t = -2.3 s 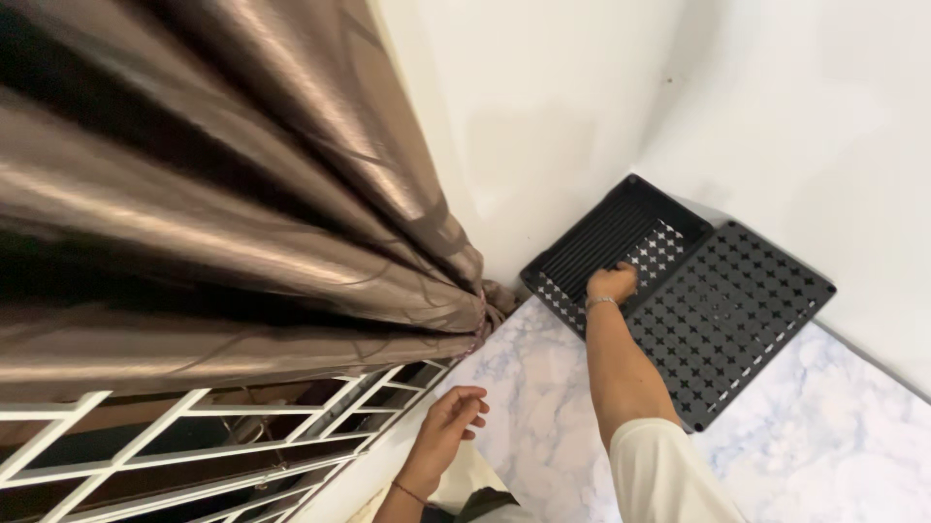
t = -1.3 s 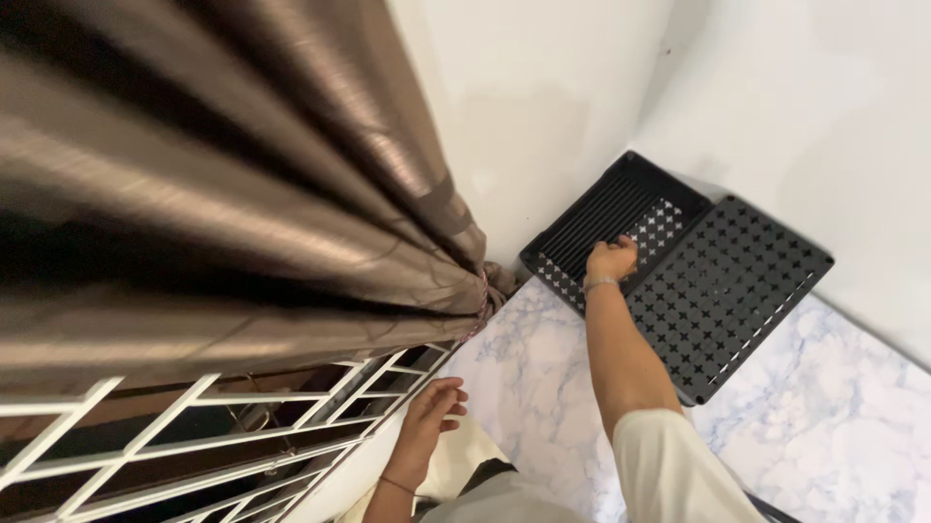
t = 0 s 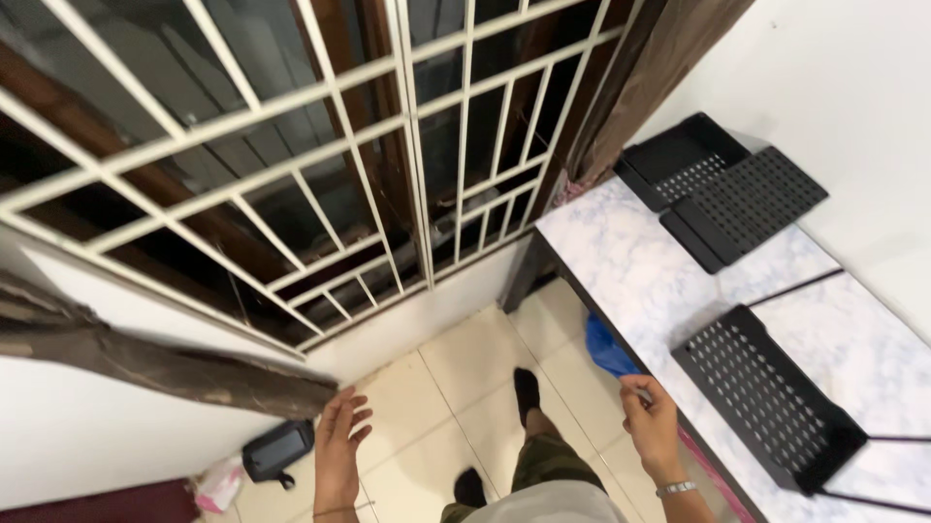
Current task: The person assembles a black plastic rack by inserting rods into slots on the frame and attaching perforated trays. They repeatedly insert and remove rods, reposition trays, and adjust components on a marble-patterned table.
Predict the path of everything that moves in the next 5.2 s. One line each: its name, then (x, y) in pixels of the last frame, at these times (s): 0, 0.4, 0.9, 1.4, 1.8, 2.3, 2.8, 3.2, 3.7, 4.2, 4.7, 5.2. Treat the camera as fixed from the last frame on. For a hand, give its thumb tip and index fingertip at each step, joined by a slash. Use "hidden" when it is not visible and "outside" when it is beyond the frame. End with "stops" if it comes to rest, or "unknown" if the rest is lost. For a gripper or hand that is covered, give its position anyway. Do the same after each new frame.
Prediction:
black perforated tray with attached leg: (767, 398) (767, 398) (767, 398) (767, 398) (723, 381) (723, 402) (738, 366) (761, 338) (762, 327) (755, 323) (747, 324) (747, 327)
black rod: (876, 503) (876, 503) (876, 503) (876, 503) (817, 478) (843, 515) (822, 510) (822, 473) (838, 468) (853, 463) (869, 458) (828, 483)
black rod: (902, 439) (902, 439) (902, 439) (902, 439) (902, 439) outside (741, 481) (750, 461) hidden hidden hidden (750, 460)
left hand: (347, 404)/(355, 389) (353, 449)/(359, 428) (495, 432)/(494, 411) (692, 473)/(689, 458) (652, 460)/(653, 448) (687, 461)/(674, 426) (710, 436)/(700, 385) (729, 398)/(739, 372) (742, 379)/(748, 356) (739, 378)/(745, 354) stops
right hand: (625, 389)/(622, 385) (610, 421)/(604, 413) (749, 488)/(737, 471) (750, 492)/(749, 483) (750, 482)/(744, 480) (711, 496)/(722, 484) (712, 447)/(717, 451) (725, 404)/(722, 405) (742, 388)/(731, 385) (738, 384)/(728, 387) (741, 391)/(738, 412) (792, 408)/(798, 444)

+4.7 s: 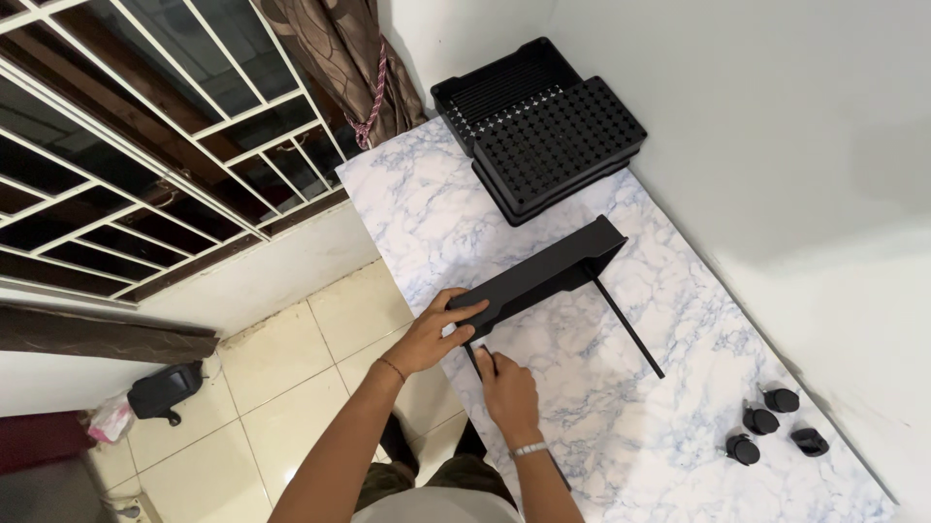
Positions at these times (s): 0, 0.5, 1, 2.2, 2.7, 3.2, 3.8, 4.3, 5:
black perforated tray with attached leg: (535, 279) (533, 282) (551, 295) stops
black rod: (518, 426) (451, 448) (378, 473) (228, 297) (291, 186) (410, 135) (514, 95) (504, 84) (503, 85)
left hand: (475, 332)/(487, 305) (460, 338)/(471, 311) (390, 375)/(412, 351) (225, 358)/(235, 343) (277, 256)/(285, 246) (384, 190)/(386, 180) (476, 126)/(481, 122) (473, 130)/(475, 119) (477, 123)/(480, 119)
right hand: (479, 350)/(487, 371) (526, 369)/(534, 407) (428, 385)/(415, 407) (250, 311)/(260, 303) (373, 247)/(377, 233) (435, 222)/(438, 216) (477, 213)/(482, 207) (480, 216)/(484, 212) (478, 221)/(482, 217)

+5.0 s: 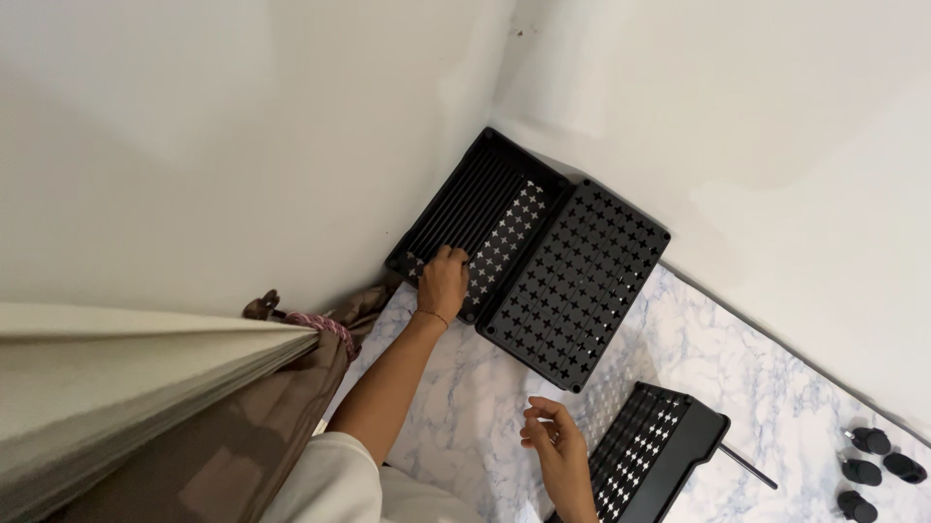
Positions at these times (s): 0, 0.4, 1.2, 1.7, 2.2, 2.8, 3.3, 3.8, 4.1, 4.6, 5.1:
black perforated tray with attached leg: (652, 455) (652, 455) (652, 455) (652, 455) (652, 455) (652, 455) (652, 455) (616, 466) (608, 512) outside outside
left hand: (465, 265)/(465, 258) (443, 301)/(445, 297) outside outside outside outside outside outside outside outside outside
right hand: (533, 420)/(529, 402) (526, 423)/(520, 404) (471, 521)/(464, 496) outside outside outside outside outside outside outside outside

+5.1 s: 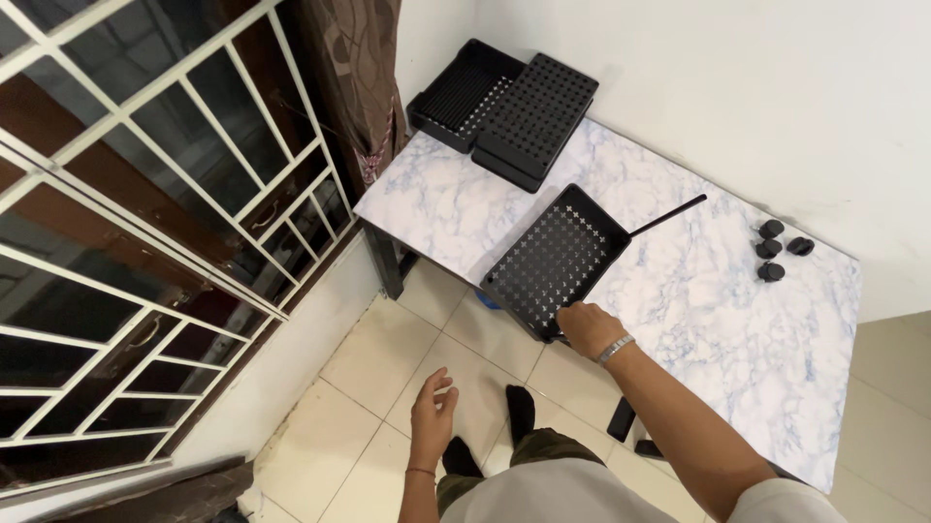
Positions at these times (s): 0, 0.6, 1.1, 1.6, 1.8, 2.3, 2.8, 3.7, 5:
black perforated tray with attached leg: (556, 261) (528, 260) (563, 249) (675, 253) (653, 235) (607, 191) (625, 185) (631, 182) (637, 182)
black rod: (570, 331) (561, 331) (553, 330) (681, 283) (670, 245) (648, 260) (639, 271) (642, 276) (644, 282)
left hand: (454, 390)/(446, 371) (549, 349)/(540, 318) (546, 346)/(560, 343) (606, 312)/(603, 298) (601, 263)/(583, 235) (596, 241)/(585, 213) (607, 248)/(599, 205) (608, 248)/(604, 207) (610, 248)/(608, 208)
right hand: (578, 329)/(575, 329) (554, 321)/(550, 317) (549, 335)/(550, 335) (692, 273)/(661, 279) (715, 243)/(675, 239) (697, 266)/(665, 256) (675, 281)/(662, 304) (674, 285)/(680, 306) (677, 301)/(662, 302)

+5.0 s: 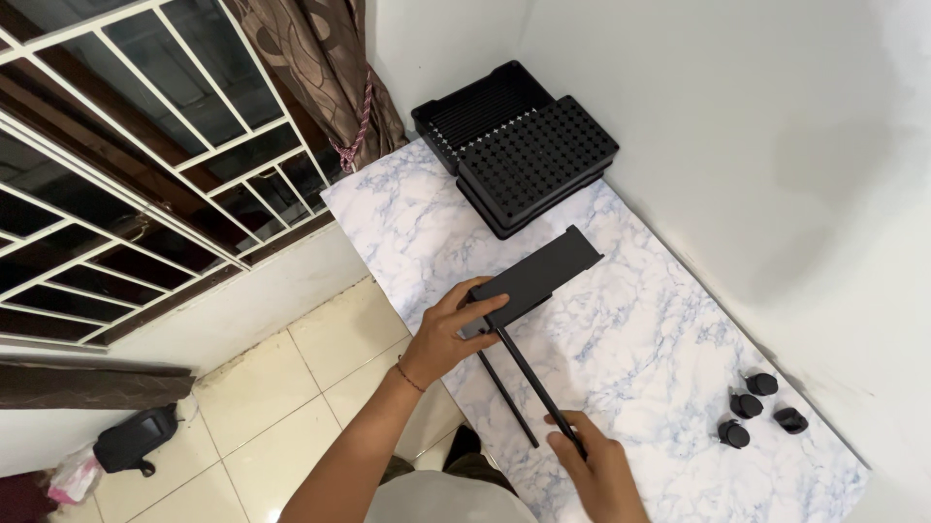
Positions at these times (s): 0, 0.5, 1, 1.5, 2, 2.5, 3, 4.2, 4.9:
black perforated tray with attached leg: (531, 283) (529, 283) (530, 279) (530, 279) (527, 279) (532, 279) (531, 278) (511, 314) (502, 341)
black rod: (540, 389) (537, 386) (540, 387) (540, 389) (541, 388) (545, 394) (549, 399) (642, 426) (611, 444)
left hand: (497, 341)/(505, 297) (501, 343)/(506, 297) (499, 340)/(504, 295) (497, 340)/(503, 296) (498, 338)/(503, 293) (497, 339)/(504, 292) (496, 337)/(502, 291) (450, 302)/(443, 277) (433, 319)/(426, 302)
right hand: (562, 428)/(553, 420) (570, 427)/(554, 432) (580, 425)/(557, 435) (570, 439)/(578, 432) (590, 430)/(565, 436) (580, 445)/(586, 441) (583, 447)/(578, 443) (654, 459)/(665, 450) (631, 464)/(644, 451)

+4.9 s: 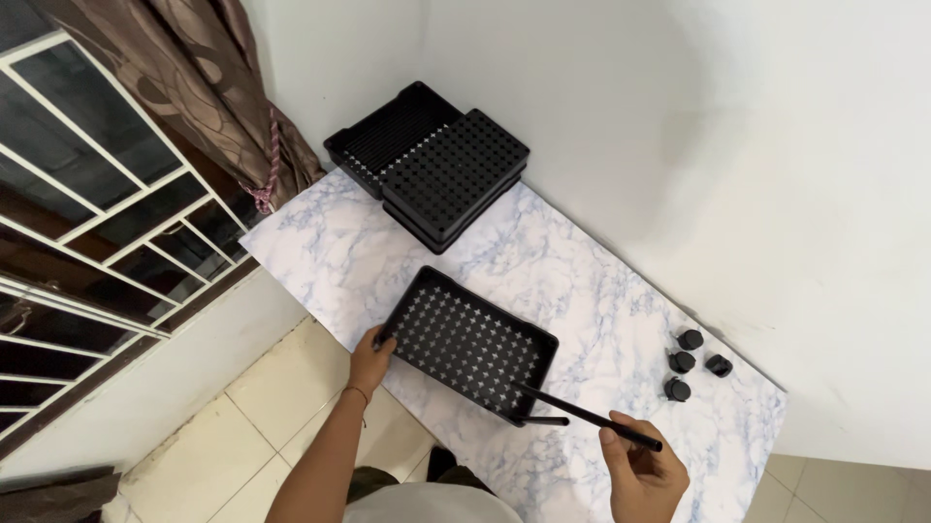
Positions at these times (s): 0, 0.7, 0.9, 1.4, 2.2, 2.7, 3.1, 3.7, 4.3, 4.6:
black rod: (586, 415) (326, 366) (299, 345) (293, 306) (345, 165) (404, 155) stops
left hand: (395, 338)/(384, 322) (296, 387)/(305, 368) (265, 386)/(273, 371) (254, 371)/(262, 353) (315, 210)/(317, 199) (379, 181)/(383, 173) (380, 185)/(384, 182) (381, 182)/(386, 175) stops
right hand: (607, 429)/(616, 414) (342, 355)/(346, 354) (289, 345)/(296, 342) (259, 331)/(268, 330) (358, 256)/(360, 252) (360, 264)/(364, 261) stops

